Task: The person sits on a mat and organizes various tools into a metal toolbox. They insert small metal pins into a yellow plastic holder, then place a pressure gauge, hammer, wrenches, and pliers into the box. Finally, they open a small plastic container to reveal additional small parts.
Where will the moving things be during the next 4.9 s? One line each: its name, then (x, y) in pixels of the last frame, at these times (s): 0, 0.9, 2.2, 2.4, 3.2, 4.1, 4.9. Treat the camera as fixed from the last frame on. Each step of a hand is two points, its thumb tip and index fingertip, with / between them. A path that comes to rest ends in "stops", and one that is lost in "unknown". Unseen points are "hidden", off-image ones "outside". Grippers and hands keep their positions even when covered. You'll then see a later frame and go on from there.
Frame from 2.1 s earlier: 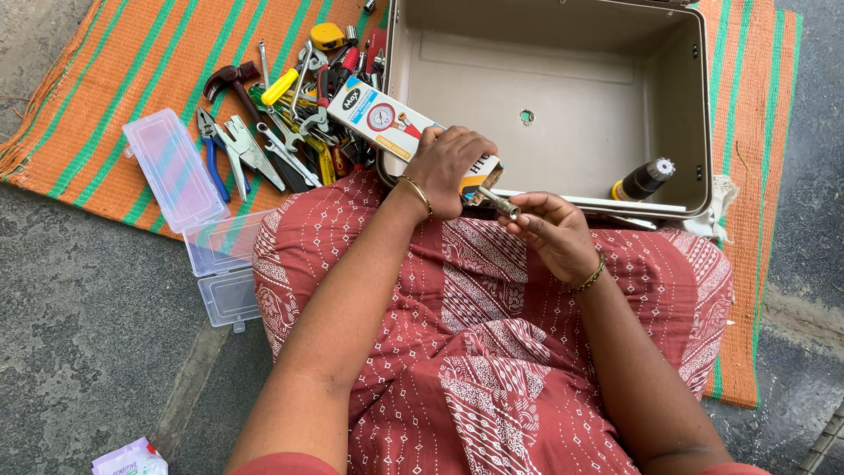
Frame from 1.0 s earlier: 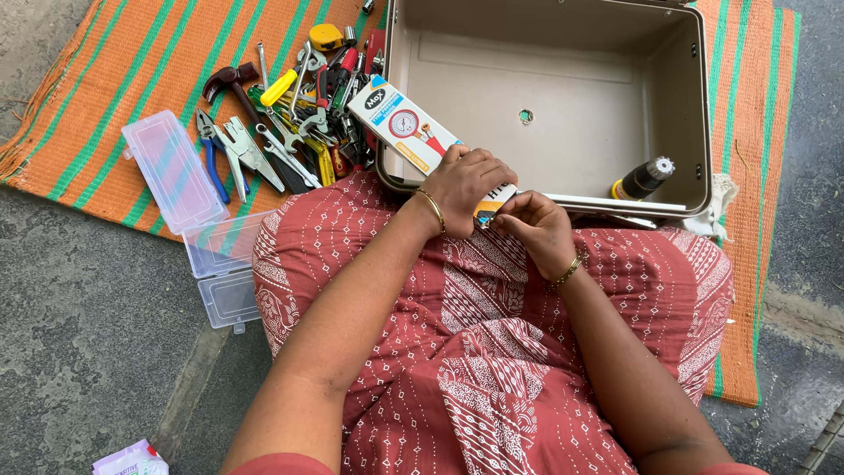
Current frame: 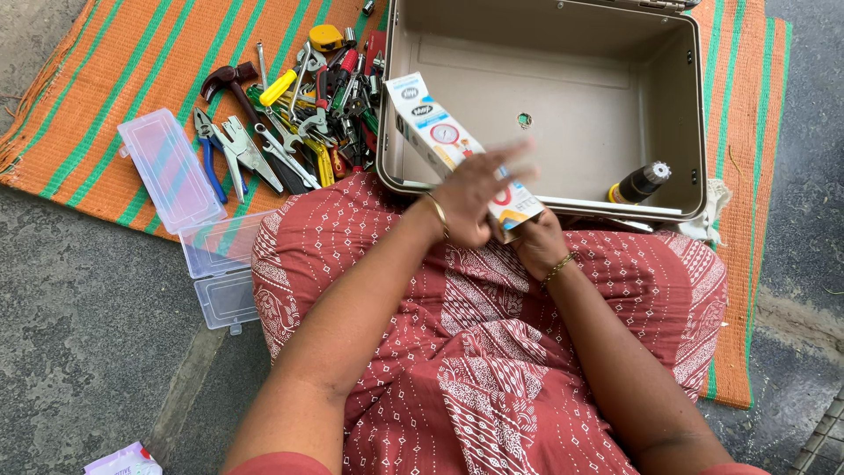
white pressure gauge box: (463, 156) (459, 128) (497, 158) (498, 164) (468, 156) (463, 144) (419, 127)
left hand: (482, 220)/(531, 173) (352, 93)/(366, 86) (386, 101)/(398, 109) (395, 107)/(426, 115) (351, 94)/(376, 95) (445, 160)/(445, 158) (436, 157)/(417, 161)
right hand: (510, 212)/(502, 199) (574, 175)/(552, 158) (597, 174)/(584, 154) (597, 174)/(583, 156) (553, 189)/(534, 178) (499, 167)/(507, 168) (423, 191)/(426, 148)

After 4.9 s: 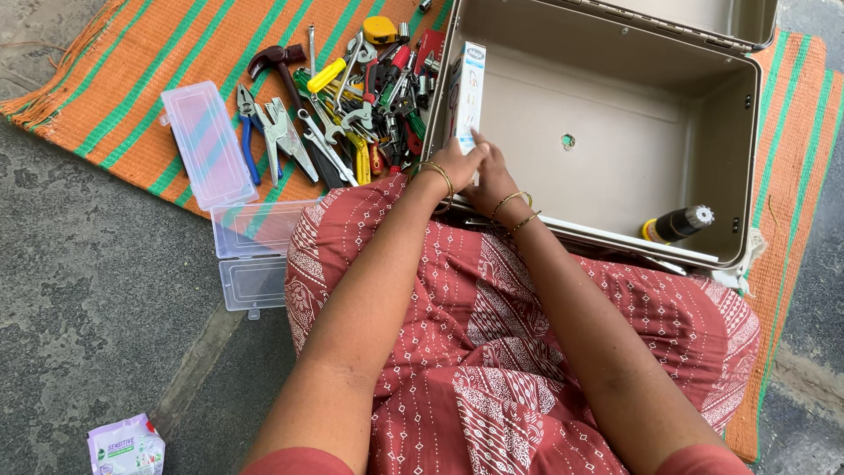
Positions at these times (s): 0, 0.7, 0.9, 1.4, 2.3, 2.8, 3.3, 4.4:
claw hammer: (299, 106) (299, 106) (299, 106) (299, 106) (299, 106) (299, 106) (293, 122) (298, 95)
left hand: (485, 148)/(460, 147) (484, 161)/(458, 146) (485, 163)/(459, 148) (484, 153)/(455, 138) (308, 119)/(312, 132) (327, 124)/(322, 144) (315, 131)/(326, 153) (287, 64)/(309, 90)
right hand: (463, 181)/(474, 136) (474, 191)/(479, 165) (472, 188)/(475, 162) (480, 164)/(486, 152) (347, 189)/(336, 176) (337, 207)/(336, 183) (337, 197)/(344, 170) (351, 184)/(347, 159)

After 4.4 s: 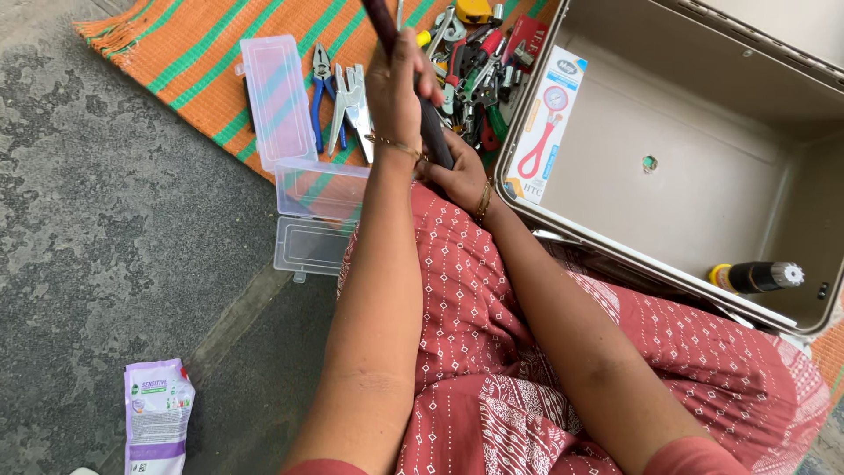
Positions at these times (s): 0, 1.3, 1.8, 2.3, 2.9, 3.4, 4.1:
claw hammer: (411, 73) (627, 115) (608, 120) (591, 113) (590, 122) stops
left hand: (401, 35)/(413, 66) (617, 192)/(611, 153) (607, 190)/(591, 160) (592, 188)/(581, 174) (461, 94)/(450, 96) (429, 102)/(416, 121) (432, 120)/(427, 129)
right hand: (423, 168)/(425, 141) (600, 180)/(597, 187) (586, 172)/(583, 182) (567, 183)/(571, 175) (530, 149)/(531, 133) (438, 180)/(429, 169) (432, 183)/(416, 163)

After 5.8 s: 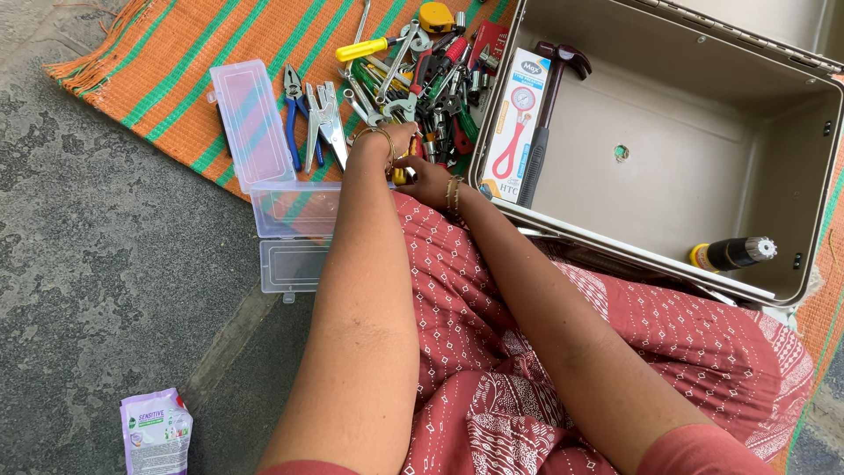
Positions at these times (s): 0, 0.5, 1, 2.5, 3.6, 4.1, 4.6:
small red-black universal wrench: hidden hidden hidden (476, 122) (598, 159) (573, 166) (574, 167)
left hand: (413, 125)/(387, 133) (393, 126)/(391, 151) (383, 110)/(385, 109) (429, 107)/(455, 113) (518, 176)/(511, 182) (465, 97)/(468, 103) (440, 104)/(441, 111)
right hand: (396, 191)/(394, 167) (400, 193)/(394, 164) (402, 183)/(399, 157) (517, 135)/(567, 100) (598, 166)/(585, 165) (565, 168)/(564, 174) (551, 161)/(566, 142)

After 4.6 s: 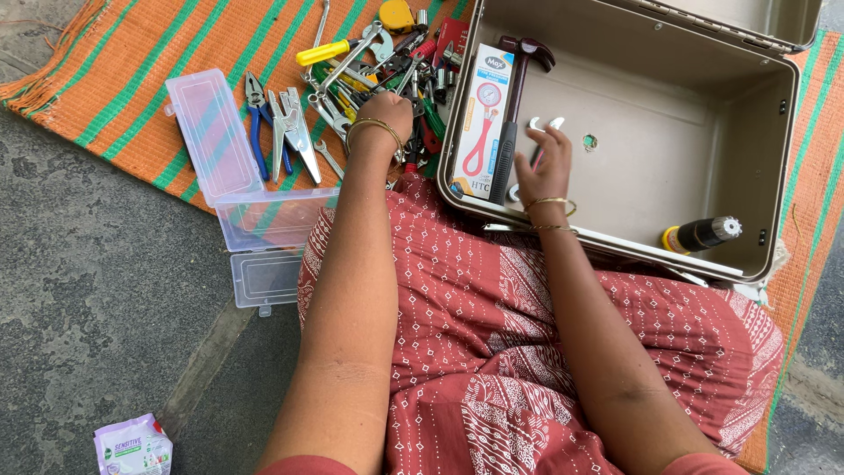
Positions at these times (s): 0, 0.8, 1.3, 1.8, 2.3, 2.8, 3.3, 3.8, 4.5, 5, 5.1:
short red-handled screwdriver: hidden hidden hidden (396, 167) (383, 175) (407, 147) (528, 140) (560, 171) (524, 159) (518, 152) (518, 152)
left hand: (403, 105)/(405, 112) (397, 97)/(397, 112) (390, 98)/(393, 112) (389, 100)/(391, 112) (393, 111)/(397, 113) (399, 62)/(411, 62) (398, 56)/(413, 57) (410, 72)/(423, 73) (415, 76)/(426, 75) (357, 55)/(355, 57) (342, 56)/(354, 61)
right hand: (518, 155)/(530, 135) (384, 164)/(388, 161) (390, 178)/(395, 181) (389, 177)/(392, 150) (384, 194)/(379, 172) (407, 179)/(413, 149) (517, 158)/(544, 131) (541, 200)/(553, 180) (521, 195)/(519, 161) (507, 172)/(501, 156) (485, 177)/(480, 157)

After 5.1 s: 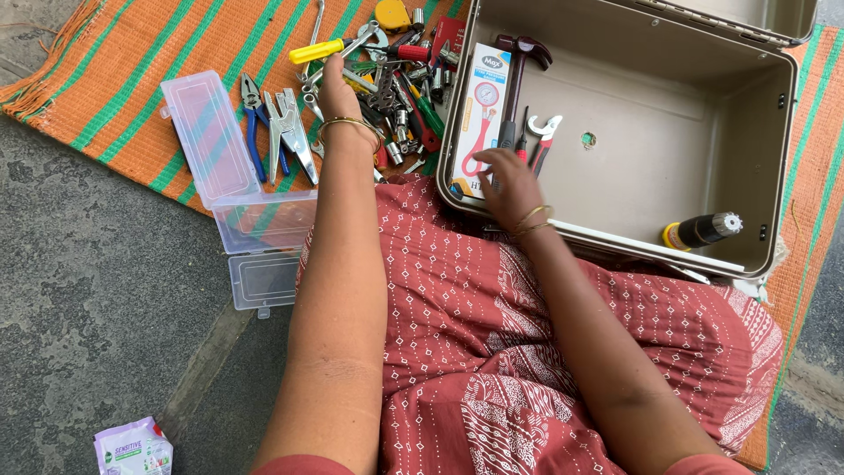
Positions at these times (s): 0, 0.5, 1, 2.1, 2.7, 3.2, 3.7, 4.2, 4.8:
large red-black universal wrench: (410, 106) (410, 106) (410, 106) (389, 99) (404, 113) (401, 137) (410, 135) (417, 119) (423, 116)
left hand: (336, 55)/(348, 60) (339, 49)/(346, 68) (345, 59)/(352, 82) (348, 60)/(353, 80) (355, 62)/(369, 74) (366, 62)/(386, 77) (378, 62)/(407, 58) (368, 56)/(388, 37) (352, 43)/(381, 14)
right hand: (480, 175)/(475, 156) (406, 194)/(401, 170) (410, 167)/(419, 153) (403, 142)/(422, 128) (425, 149)/(420, 150) (440, 208)/(435, 154) (421, 217)/(442, 162) (443, 200)/(442, 169) (450, 201)/(455, 170)

